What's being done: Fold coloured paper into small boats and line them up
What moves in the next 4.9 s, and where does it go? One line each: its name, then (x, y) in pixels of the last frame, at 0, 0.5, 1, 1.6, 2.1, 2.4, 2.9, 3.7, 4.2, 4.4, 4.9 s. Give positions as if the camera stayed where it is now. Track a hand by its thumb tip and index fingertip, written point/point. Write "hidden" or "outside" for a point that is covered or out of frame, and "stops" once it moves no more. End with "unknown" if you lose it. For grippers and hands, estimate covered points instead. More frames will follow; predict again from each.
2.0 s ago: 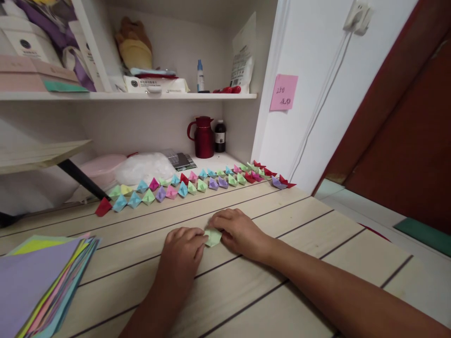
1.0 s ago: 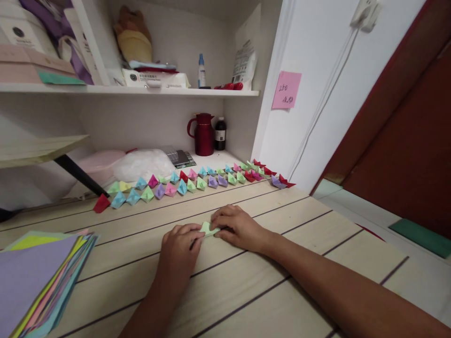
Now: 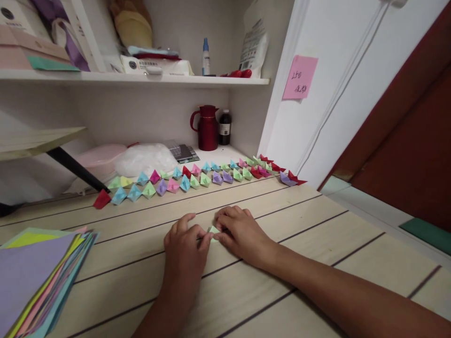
light green folded paper boat: (213, 231) (214, 234) (215, 235) (215, 235) (216, 234) (216, 235) (216, 236) (218, 218) (229, 242) (233, 245) (234, 248)
left hand: (205, 233)/(205, 244) (207, 235)/(204, 240) (204, 235)/(196, 240) (216, 257)/(215, 229) (218, 264)/(211, 230) (207, 245)/(214, 228) (206, 243)/(210, 238) (207, 231)/(201, 213) (221, 240)/(226, 233) (226, 241)/(231, 239) (227, 241)/(230, 246)
right hand: (217, 235)/(219, 233) (218, 233)/(222, 232) (219, 233)/(215, 230) (234, 254)/(216, 241) (238, 260)/(222, 244) (225, 243)/(228, 239) (223, 248)/(230, 239) (220, 218)/(225, 223) (223, 233)/(225, 238) (223, 229)/(226, 239) (222, 230)/(224, 250)

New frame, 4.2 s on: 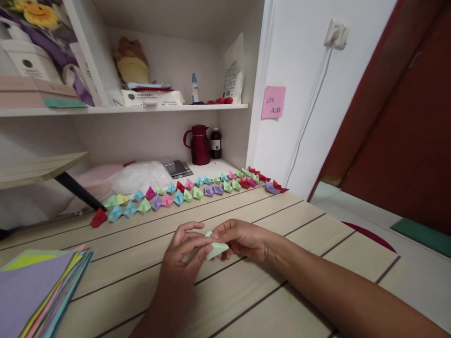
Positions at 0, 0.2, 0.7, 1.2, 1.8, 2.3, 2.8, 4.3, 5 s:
light green folded paper boat: (216, 248) (219, 250) (220, 252) (205, 250) (203, 228) (201, 230) (208, 238) (210, 241) (205, 248)
left hand: (209, 246)/(213, 240) (213, 247)/(217, 245) (214, 247)/(217, 251) (206, 238)/(205, 255) (204, 236)/(198, 232) (199, 236)/(199, 242) (203, 235)/(203, 254) (207, 238)/(214, 238) (203, 238)/(206, 238)
right hand: (211, 240)/(213, 245) (210, 236)/(214, 246) (208, 236)/(212, 256) (206, 251)/(214, 249) (203, 235)/(212, 238) (204, 236)/(214, 240) (212, 226)/(200, 220) (212, 239)/(206, 240) (213, 242)/(199, 242)

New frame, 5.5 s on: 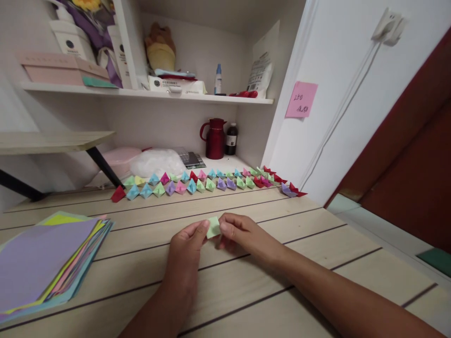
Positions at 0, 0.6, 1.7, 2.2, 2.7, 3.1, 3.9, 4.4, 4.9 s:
light green folded paper boat: (213, 227) (212, 225) (221, 236) (210, 223) (216, 230) (216, 228) (220, 224) (215, 226) (217, 228)
left hand: (213, 222)/(216, 225) (211, 217)/(218, 227) (220, 228)/(222, 217) (209, 219)/(208, 220) (216, 222)/(216, 230) (215, 219)/(218, 227) (219, 225)/(219, 229) (212, 226)/(210, 230) (214, 228)/(214, 234)
right hand: (219, 227)/(221, 238) (214, 230)/(221, 238) (227, 239)/(223, 251) (221, 217)/(217, 228) (218, 224)/(221, 228) (218, 224)/(220, 227) (221, 219)/(223, 223) (222, 225)/(216, 217) (225, 223)/(221, 225)

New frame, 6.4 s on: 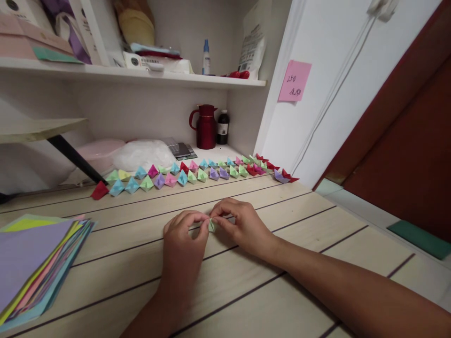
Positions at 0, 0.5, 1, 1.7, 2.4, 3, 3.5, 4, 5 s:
light green folded paper boat: (211, 225) (209, 227) (211, 228) (212, 228) (200, 222) (210, 225) (208, 227) (206, 221) (210, 221)
left hand: (205, 221)/(208, 222) (195, 219)/(200, 219) (206, 222)/(208, 225) (207, 227)/(208, 228) (195, 219)/(194, 219) (203, 224)/(207, 227) (199, 224)/(200, 226) (193, 221)/(193, 221) (197, 228)/(203, 230)
right hand: (217, 219)/(213, 223) (214, 220)/(212, 223) (216, 222)/(212, 225) (216, 227)/(216, 229) (219, 211)/(216, 209) (215, 220)/(212, 223) (216, 217)/(214, 219) (220, 213)/(217, 214) (219, 229)/(204, 211)

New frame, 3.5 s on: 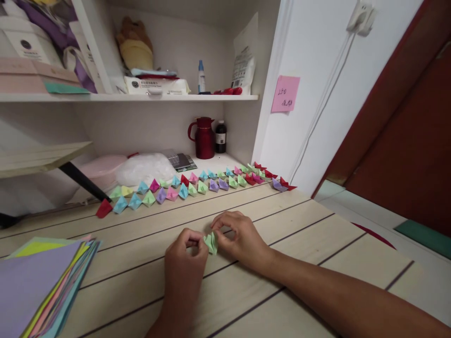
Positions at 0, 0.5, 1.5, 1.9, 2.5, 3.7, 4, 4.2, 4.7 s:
light green folded paper boat: (210, 243) (208, 237) (211, 237) (211, 239) (216, 239) (217, 241) stops
left hand: (201, 240)/(203, 242) (196, 237)/(196, 237) (199, 245)/(205, 247) (198, 242)/(203, 240) (208, 251)/(210, 246) (209, 249)/(216, 244) stops
right hand: (218, 232)/(215, 235) (221, 228)/(218, 229) (221, 244)/(206, 227) (221, 240)/(207, 223) (225, 239)/(208, 230) (223, 245)/(212, 238) (226, 243)/(212, 239) (225, 241)/(213, 239) (225, 240)/(214, 239)

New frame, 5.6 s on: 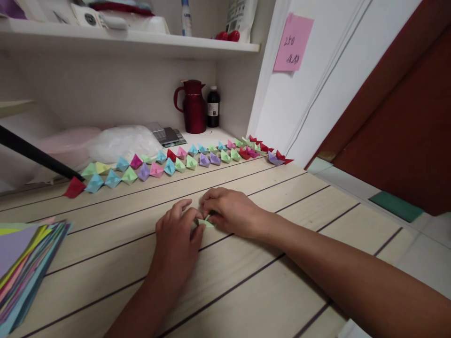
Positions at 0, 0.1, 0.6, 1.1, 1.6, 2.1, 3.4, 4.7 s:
light green folded paper boat: (205, 222) (206, 221) (205, 218) (202, 214) (203, 210) (203, 209) (201, 207) (201, 201)
left hand: (197, 225)/(201, 223) (195, 226)/(201, 223) (197, 225)/(200, 228) (196, 218)/(195, 222) (194, 213)/(190, 219) (195, 211)/(190, 217) (198, 212)/(199, 214) (196, 208)/(197, 207)
right hand: (213, 218)/(206, 219) (213, 218)/(208, 219) (208, 217)/(209, 217) (206, 212)/(207, 212) (200, 218)/(208, 211) (202, 213)/(207, 193) (205, 201)/(198, 186) (199, 204)/(200, 214)

